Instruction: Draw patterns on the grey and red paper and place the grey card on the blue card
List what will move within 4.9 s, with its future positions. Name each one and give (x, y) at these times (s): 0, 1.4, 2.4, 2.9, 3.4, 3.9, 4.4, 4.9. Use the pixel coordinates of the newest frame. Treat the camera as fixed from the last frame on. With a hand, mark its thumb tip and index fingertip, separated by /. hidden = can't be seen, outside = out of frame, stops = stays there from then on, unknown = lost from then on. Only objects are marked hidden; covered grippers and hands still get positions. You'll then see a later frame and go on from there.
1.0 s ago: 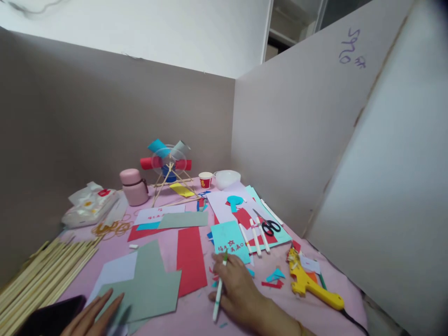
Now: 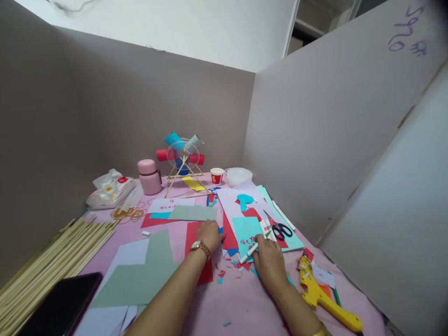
white marker pen with teal tip: (253, 248) (253, 251) (273, 227) (276, 240) (282, 236) (294, 237) (273, 243) (289, 235)
dark blue paper scrap: (222, 233) (229, 302) stops
left hand: (225, 230)/(221, 225) (234, 221)/(231, 220) (237, 223)/(238, 225) (243, 214)/(244, 215) (239, 221)/(240, 222) (253, 221)/(254, 222) (249, 223)/(247, 220) unknown
right hand: (259, 249)/(254, 243) (246, 260)/(249, 233) (273, 228)/(274, 221) (268, 228)/(266, 227) (272, 225)/(272, 221) (278, 226)/(274, 223) (261, 230)/(261, 236) (275, 225)/(271, 223)

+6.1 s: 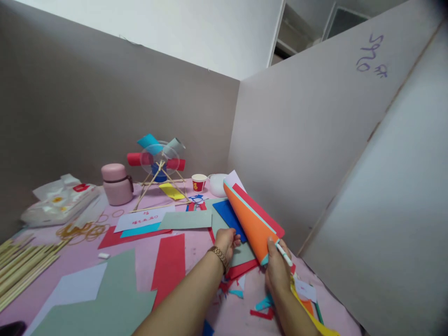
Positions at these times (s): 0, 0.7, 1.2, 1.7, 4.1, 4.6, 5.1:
white marker pen with teal tip: (283, 253) (262, 270) (256, 296) (256, 330) (243, 285) (171, 287) (171, 287)
blue card with round hole: (230, 219) (192, 226) hidden hidden outside hidden hidden
grey card with small hole: (94, 316) (94, 316) (94, 316) (94, 316) (94, 316) (94, 316) outside
stack of colored paper sheets: (253, 217) (246, 229) (237, 241) stops
left hand: (238, 224)/(237, 226) (182, 241)/(181, 242) (152, 316)/(155, 312) (138, 332)/(147, 315) outside outside outside/(96, 309)
right hand: (271, 238)/(275, 235) (249, 248)/(250, 243) (225, 263)/(219, 271) (216, 284)/(231, 297) (235, 258)/(233, 259) (201, 289)/(201, 262) (203, 320)/(208, 326)

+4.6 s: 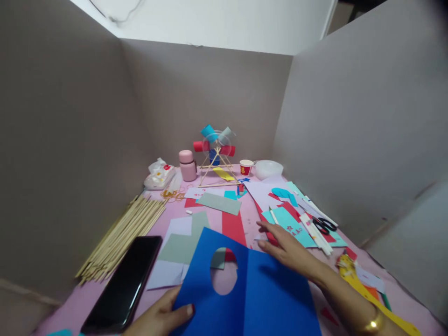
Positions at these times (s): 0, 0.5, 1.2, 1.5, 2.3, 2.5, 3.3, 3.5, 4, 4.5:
blue card with round hole: (246, 294) (245, 306) (265, 312) (283, 321) (267, 323) (264, 324) (265, 324) (258, 318) stops
grey card with small hole: (180, 248) (191, 264) (215, 296) (233, 316) outside outside outside (191, 289) (192, 269) (194, 271)
left hand: (195, 302)/(205, 280) (192, 252)/(192, 236) (177, 315)/(197, 308) (197, 327)/(212, 326) outside (189, 312)/(187, 298) (194, 303)/(187, 292) (163, 294)/(159, 296) (181, 306)/(175, 309) (180, 301)/(173, 310)
right hand: (261, 240)/(258, 222) (262, 262)/(265, 267) (263, 261)/(264, 263) (264, 262)/(264, 263) (264, 262)/(267, 265) stops

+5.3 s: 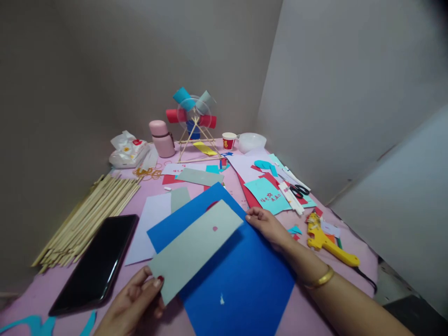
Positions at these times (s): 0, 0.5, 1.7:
blue card with round hole: (227, 263) (218, 247) (217, 245)
grey card with small hole: (200, 258) (220, 268) (217, 266)
right hand: (243, 216)/(246, 219) (246, 214)/(250, 215) (243, 237)/(241, 222)

